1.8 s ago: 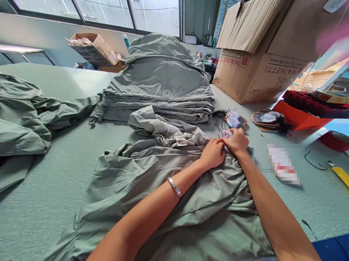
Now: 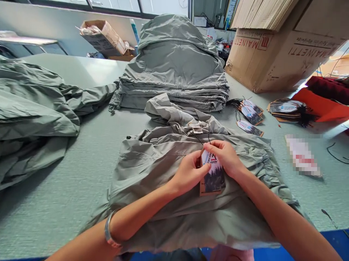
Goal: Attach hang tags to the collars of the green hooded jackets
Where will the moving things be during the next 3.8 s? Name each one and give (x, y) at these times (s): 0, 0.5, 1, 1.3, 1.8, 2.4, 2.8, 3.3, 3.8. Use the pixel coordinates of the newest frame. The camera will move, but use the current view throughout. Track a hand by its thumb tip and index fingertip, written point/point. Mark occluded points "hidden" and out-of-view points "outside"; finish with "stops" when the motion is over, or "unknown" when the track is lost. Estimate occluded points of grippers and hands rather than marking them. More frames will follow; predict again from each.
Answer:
forest-print hang tag with black string: (212, 173) (212, 175) (212, 175) (213, 175) (215, 175) (216, 170) (206, 163) (206, 163) (214, 171)
left hand: (214, 165)/(211, 163) (216, 169)/(212, 169) (213, 170)/(212, 168) (213, 170)/(208, 171) (199, 157)/(194, 169) (189, 137)/(199, 134) (184, 132)/(190, 134) (187, 128)/(187, 130) (188, 125)/(188, 127)
right hand: (203, 144)/(205, 150) (206, 144)/(206, 144) (208, 141)/(209, 146) (208, 144)/(210, 140) (210, 146)/(213, 144) (209, 140)/(210, 142) (192, 135)/(191, 136) (195, 132)/(193, 140) (194, 139)/(204, 150)

